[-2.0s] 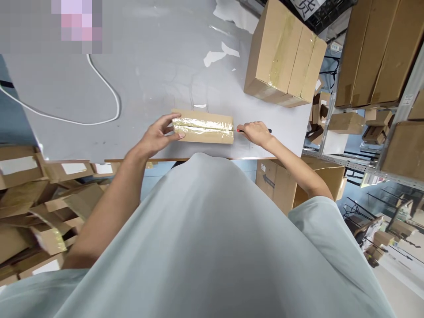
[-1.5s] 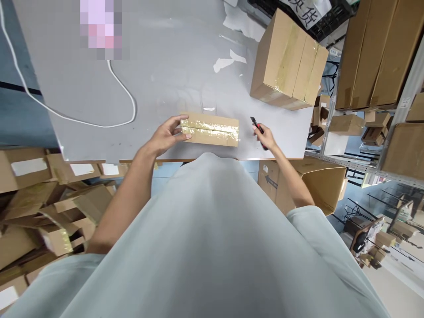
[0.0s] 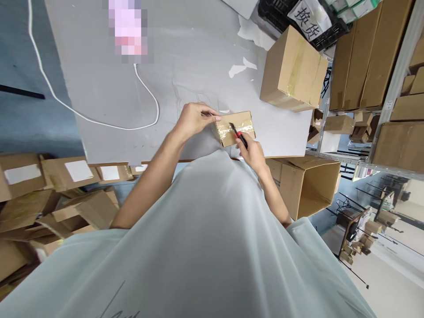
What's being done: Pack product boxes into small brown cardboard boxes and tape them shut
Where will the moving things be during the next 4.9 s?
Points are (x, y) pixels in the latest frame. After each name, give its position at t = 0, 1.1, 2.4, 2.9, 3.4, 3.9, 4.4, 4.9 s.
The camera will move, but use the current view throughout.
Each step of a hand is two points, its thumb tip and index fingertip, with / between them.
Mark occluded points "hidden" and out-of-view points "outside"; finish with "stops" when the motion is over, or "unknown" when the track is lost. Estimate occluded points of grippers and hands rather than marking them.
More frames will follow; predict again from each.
red and black utility knife: (240, 137) (225, 136) (223, 143) (241, 146) (257, 131) (254, 128) (253, 127) (254, 134)
left hand: (221, 119)/(220, 117) (223, 116)/(222, 117) (216, 120)/(220, 121) (217, 115)/(219, 115) (248, 139)/(249, 125) stops
right hand: (239, 138)/(236, 131) (221, 137)/(223, 131) (226, 145)/(224, 146) (243, 149)/(240, 146) (258, 133)/(253, 129) (254, 130)/(252, 126) (254, 130)/(252, 129) (256, 136)/(253, 135)

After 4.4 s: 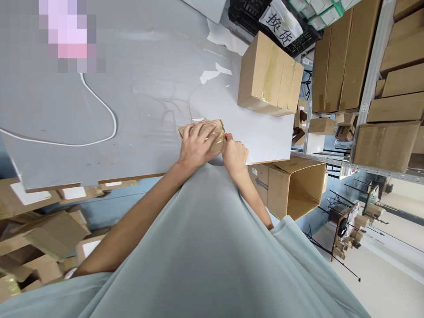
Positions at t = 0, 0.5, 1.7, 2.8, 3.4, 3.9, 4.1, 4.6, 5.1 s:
small brown cardboard box: (204, 137) (205, 136) (195, 140) (213, 131) (212, 127) (212, 125) (213, 125) (211, 128) (210, 128)
red and black utility knife: (227, 137) (228, 144) (220, 142) (246, 126) (209, 131) (212, 128) (214, 127) (223, 129) (253, 131)
left hand: (221, 147)/(224, 135) (221, 148)/(223, 136) (197, 160)/(188, 138) (197, 139)/(187, 119) (198, 139)/(195, 120) (197, 137)/(194, 120) (197, 136)/(194, 119) (197, 135)/(191, 119) (197, 136)/(188, 119)
right hand: (227, 141)/(227, 139) (230, 147)/(228, 145) (217, 133)/(215, 136) (243, 128)/(241, 124) (198, 130)/(205, 129) (199, 128)/(203, 126) (195, 132)/(197, 129) (215, 129)/(214, 131) (244, 129)/(242, 131)

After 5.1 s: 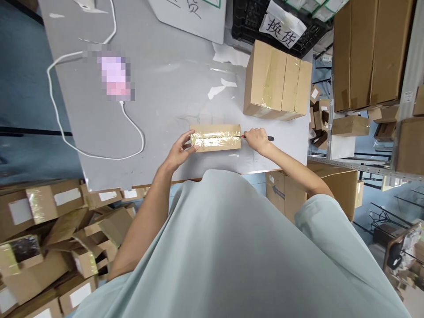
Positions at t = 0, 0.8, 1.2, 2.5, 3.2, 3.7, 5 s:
small brown cardboard box: (215, 138) (208, 144) (210, 151) (212, 148) (212, 151) (209, 151) (210, 147)
red and black utility knife: (258, 138) (228, 141) (224, 147) (177, 167) (182, 174) (215, 167) (223, 147)
left hand: (202, 147)/(196, 131) (189, 150)/(182, 136) unknown
right hand: (248, 137)/(247, 138) (226, 137)/(229, 145) (227, 142)/(230, 149) (196, 163)/(200, 151) (201, 169)/(204, 163) (220, 166)/(227, 153) (230, 152)/(233, 143)

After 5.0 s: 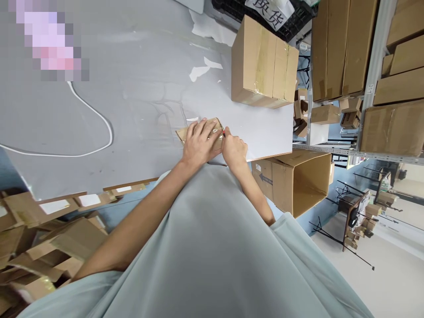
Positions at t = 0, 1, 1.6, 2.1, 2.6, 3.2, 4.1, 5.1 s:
small brown cardboard box: (202, 135) (196, 140) (172, 148) (199, 137) (200, 146) (201, 139) (202, 144) (204, 143)
red and black utility knife: (225, 133) (244, 136) (243, 140) stops
clear bubble wrap piece: hidden hidden hidden hidden (208, 143) (208, 143) (208, 143) (142, 88)
left hand: (223, 145)/(224, 132) (211, 154)/(196, 129) (138, 163)/(136, 155) (183, 138)/(173, 137) (182, 159)/(177, 151) (189, 157)/(199, 143) (192, 148)/(186, 128) (153, 98)/(142, 84)
right hand: (225, 140)/(226, 131) (244, 138)/(245, 132) (201, 136)/(194, 137) (226, 140)/(222, 138) (219, 139)/(212, 127) (220, 120)/(215, 117) (216, 145)/(215, 142) (228, 143)/(218, 139)

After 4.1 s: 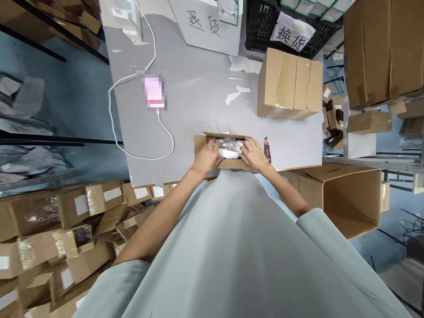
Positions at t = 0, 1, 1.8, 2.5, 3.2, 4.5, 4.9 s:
small brown cardboard box: (229, 152) (230, 152) (229, 153) (233, 154) (221, 158) stops
clear bubble wrap piece: (230, 148) (189, 112) (205, 122) stops
green and pink product box: hidden (229, 150) (229, 150) (234, 151) (194, 141) (166, 75) (120, 92)
left hand: (221, 155)/(218, 140) (196, 118)/(190, 109) (219, 140)/(226, 136) (222, 154)/(230, 146) (184, 163)/(167, 139) outside/(89, 44) unknown
right hand: (240, 153)/(239, 151) (251, 152)/(243, 148) (242, 151)/(238, 152) (248, 148)/(242, 143) (241, 137)/(238, 129) (216, 113)/(214, 64) (147, 150)/(159, 141)

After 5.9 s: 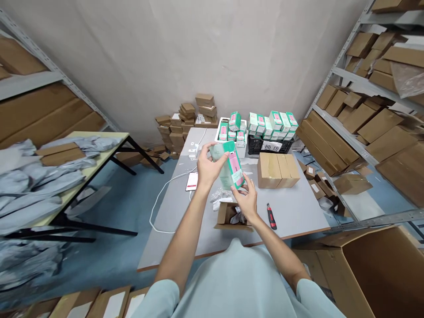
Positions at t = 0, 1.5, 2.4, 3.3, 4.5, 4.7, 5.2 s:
green and pink product box: (229, 165) (264, 163) (262, 167) (269, 164) (254, 172) (250, 169) (245, 159)
left hand: (231, 154)/(218, 144) (270, 151)/(260, 141) (260, 148)/(253, 144) (264, 145)/(259, 136) (249, 192)/(248, 193) (246, 179)/(242, 171) (244, 167)/(239, 164)
right hand: (230, 187)/(239, 173) (264, 185)/(268, 173) (277, 182)/(267, 179) (280, 181)/(267, 178) (257, 165)/(255, 159) (251, 171)/(253, 161) (247, 169)/(249, 164)

